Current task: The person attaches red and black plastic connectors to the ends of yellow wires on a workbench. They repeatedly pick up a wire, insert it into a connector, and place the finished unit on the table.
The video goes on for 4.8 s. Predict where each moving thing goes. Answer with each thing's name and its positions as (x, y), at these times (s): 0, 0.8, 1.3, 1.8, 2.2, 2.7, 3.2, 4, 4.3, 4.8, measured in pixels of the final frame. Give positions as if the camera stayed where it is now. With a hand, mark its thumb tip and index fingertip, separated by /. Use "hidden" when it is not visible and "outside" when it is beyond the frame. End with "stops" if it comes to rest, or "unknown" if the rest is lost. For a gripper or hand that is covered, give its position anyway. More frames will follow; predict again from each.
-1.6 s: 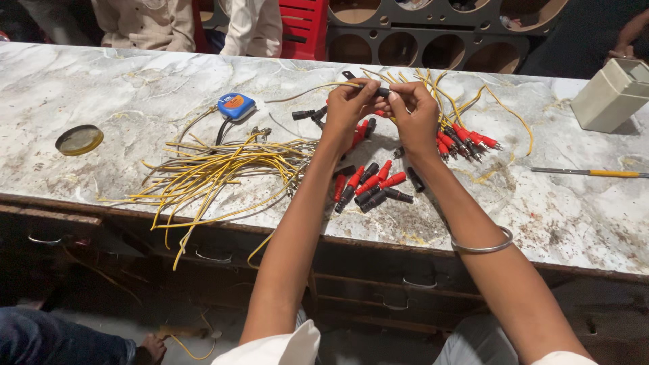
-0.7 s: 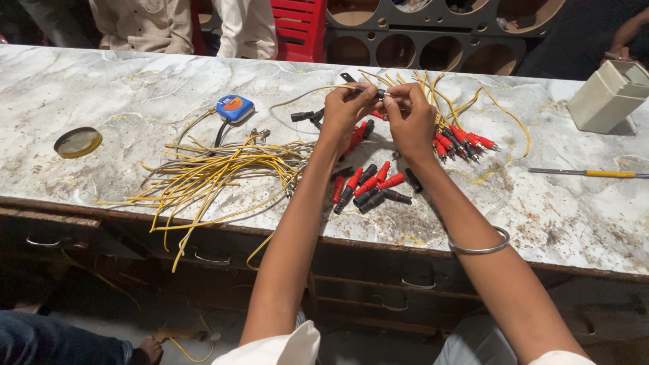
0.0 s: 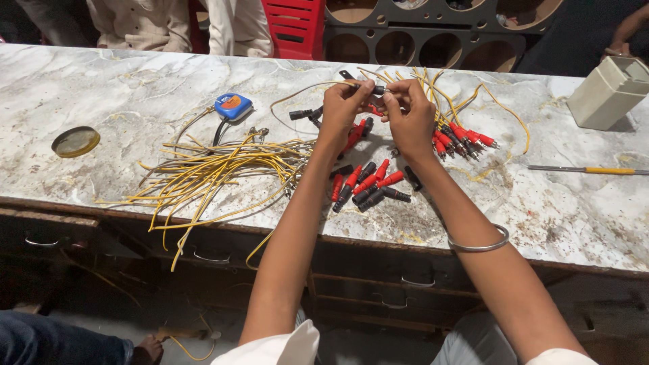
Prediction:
left hand: (369, 83)/(372, 89) (364, 78)/(367, 91) (353, 79)/(360, 81) (366, 75)/(366, 96) (368, 76)/(371, 85) (366, 79)/(366, 80) (364, 70)/(367, 91) (365, 72)/(364, 86) (357, 70)/(357, 83) (368, 72)/(366, 95)

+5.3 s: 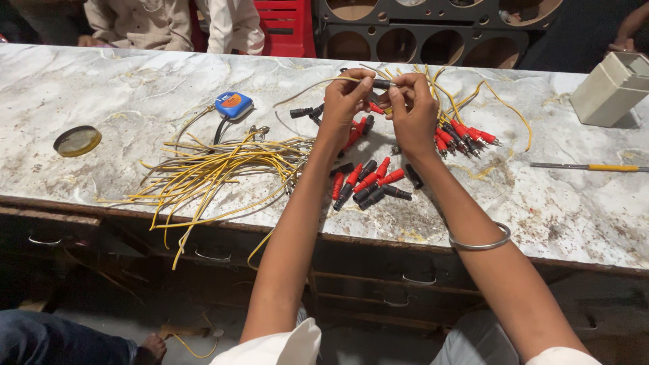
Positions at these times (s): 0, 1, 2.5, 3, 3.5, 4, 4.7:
left hand: (369, 78)/(372, 79) (362, 70)/(368, 98) (367, 82)/(369, 82) (364, 71)/(360, 103) (368, 77)/(365, 81) (361, 77)/(366, 89) (370, 82)/(370, 84)

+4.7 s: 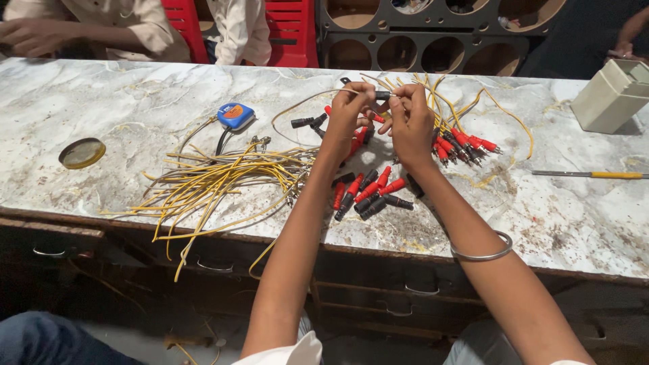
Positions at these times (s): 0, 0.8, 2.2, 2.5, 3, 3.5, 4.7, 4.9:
left hand: (371, 91)/(371, 93) (370, 86)/(367, 101) (371, 87)/(369, 115) (372, 92)/(374, 105) (375, 92)/(375, 107) (368, 85)/(370, 110) (372, 86)/(373, 106) (373, 91)/(377, 101)
right hand: (393, 97)/(395, 94) (393, 97)/(396, 95) (391, 99)/(393, 98) (392, 99)/(392, 98) (393, 96)/(392, 99) (389, 103)/(388, 99) (388, 106)/(390, 109) (389, 107)/(392, 110)

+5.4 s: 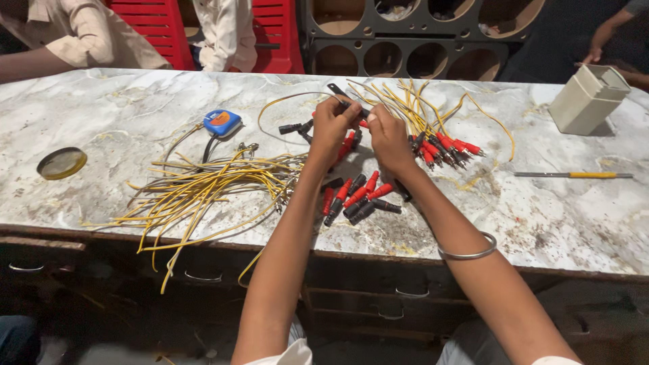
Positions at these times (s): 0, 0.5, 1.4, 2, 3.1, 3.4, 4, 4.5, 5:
yellow wire with black plug: (342, 100) (342, 96) (343, 97) (344, 94) (382, 82) (406, 106) hidden hidden hidden
red connector sleeve: hidden hidden hidden hidden (350, 140) (350, 140) (353, 142) (357, 142) (364, 141)
left hand: (359, 105)/(359, 110) (358, 100)/(359, 106) (360, 100)/(358, 107) (364, 102)/(357, 107) (256, 90)/(269, 92) (336, 103)/(329, 103) (336, 121)/(330, 112) (362, 92)/(359, 97) (369, 109)/(369, 101)
right hand: (373, 115)/(373, 122) (373, 114)/(373, 120) (372, 108)/(374, 123) (372, 120)/(371, 111) (423, 115)/(426, 93) (423, 128)/(428, 120) (354, 152)/(361, 140) (368, 119)/(375, 109) (376, 115)/(369, 96)

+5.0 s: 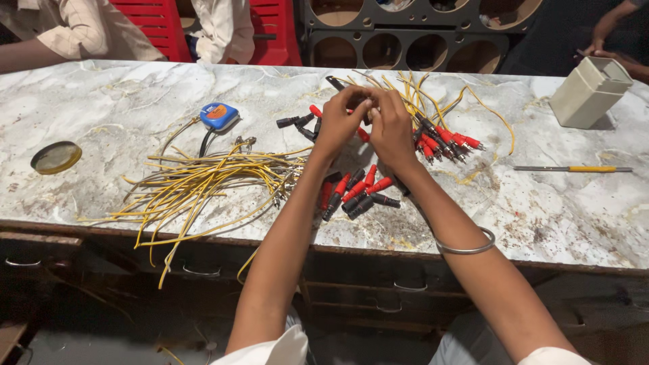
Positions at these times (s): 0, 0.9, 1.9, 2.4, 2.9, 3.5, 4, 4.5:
yellow wire with metal tip: hidden (391, 81) (436, 83) (438, 86) (437, 86) (417, 86) (404, 108) (426, 100)
red connector sleeve: (363, 135) (373, 150) stops
left hand: (368, 102)/(368, 94) (358, 94)/(346, 89) (375, 111)/(351, 81) (376, 109)/(351, 80) (382, 113)/(356, 86) (384, 118)/(355, 88) (363, 118)/(354, 91) (364, 105)/(356, 108)
right hand: (375, 109)/(368, 89) (393, 92)/(398, 82) (429, 79)/(417, 85) (437, 80)/(425, 85) (439, 80)/(428, 85) (397, 88)/(390, 96) (363, 114)/(359, 110) (390, 93)/(387, 94)

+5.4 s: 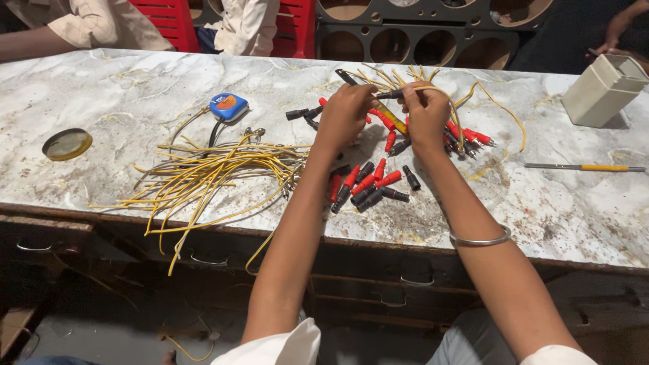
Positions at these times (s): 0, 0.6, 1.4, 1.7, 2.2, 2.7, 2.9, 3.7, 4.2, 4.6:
yellow wire with metal tip: (434, 88) (431, 88) (423, 84) (422, 87) (417, 86) (376, 97) (376, 95) (360, 98) (355, 98) (353, 98)
left hand: (370, 104)/(372, 91) (360, 103)/(370, 100) (351, 104)/(358, 100) (364, 112)/(372, 84) (364, 107)/(366, 95) (381, 97)/(367, 101) (377, 100)/(370, 102) (370, 104)/(373, 96) (380, 97)/(376, 92) (378, 96)/(371, 94)

